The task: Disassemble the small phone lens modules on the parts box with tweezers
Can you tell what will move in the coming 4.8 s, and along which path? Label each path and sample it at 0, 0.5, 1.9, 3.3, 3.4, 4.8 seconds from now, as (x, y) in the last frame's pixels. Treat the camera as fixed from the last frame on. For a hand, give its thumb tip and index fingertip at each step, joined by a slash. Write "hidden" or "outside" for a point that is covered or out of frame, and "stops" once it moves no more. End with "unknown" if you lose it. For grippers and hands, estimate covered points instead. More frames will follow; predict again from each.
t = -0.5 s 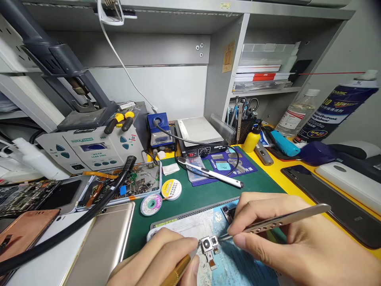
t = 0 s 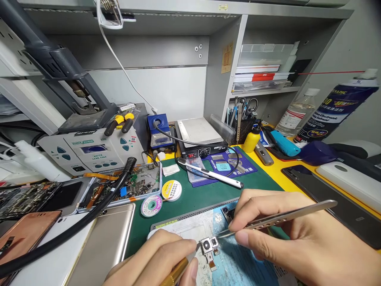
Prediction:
gold-handled precision knife: hidden (124, 249) (190, 195) (194, 194) stops
perforated steel tweezers: (277, 219) (264, 206) (256, 212) (268, 234) (270, 236) (277, 242)
dual-lens phone camera module: (209, 246) (214, 256) (210, 249) stops
right hand: (231, 227)/(237, 246) (230, 227)/(229, 225) (223, 226)/(228, 234) (225, 243)/(227, 253) (227, 247)/(228, 256) (230, 256)/(230, 261)

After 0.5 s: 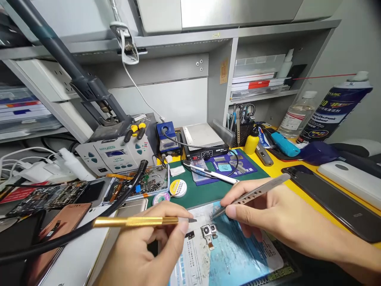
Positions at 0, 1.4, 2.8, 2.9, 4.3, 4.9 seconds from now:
gold-handled precision knife: (143, 222) (192, 188) (195, 188) stops
perforated steel tweezers: (251, 195) (246, 201) (253, 217) (255, 218) (260, 222) (259, 222)
left hand: (188, 218)/(191, 222) (201, 211)/(207, 215) (202, 211)/(207, 218) (202, 211)/(208, 219) (201, 212)/(204, 222) (201, 212)/(206, 222)
right hand: (222, 210)/(224, 212) (218, 211)/(223, 220) (219, 224)/(222, 233) (221, 227)/(222, 235) (223, 235)/(223, 238) (225, 237)/(225, 238)

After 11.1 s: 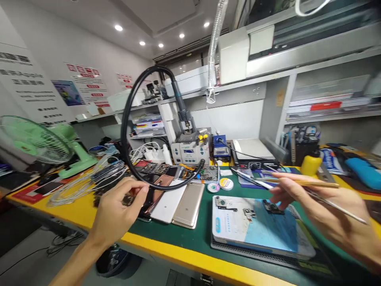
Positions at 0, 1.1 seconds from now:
left hand: (147, 188)/(148, 190) (234, 185)/(236, 189)

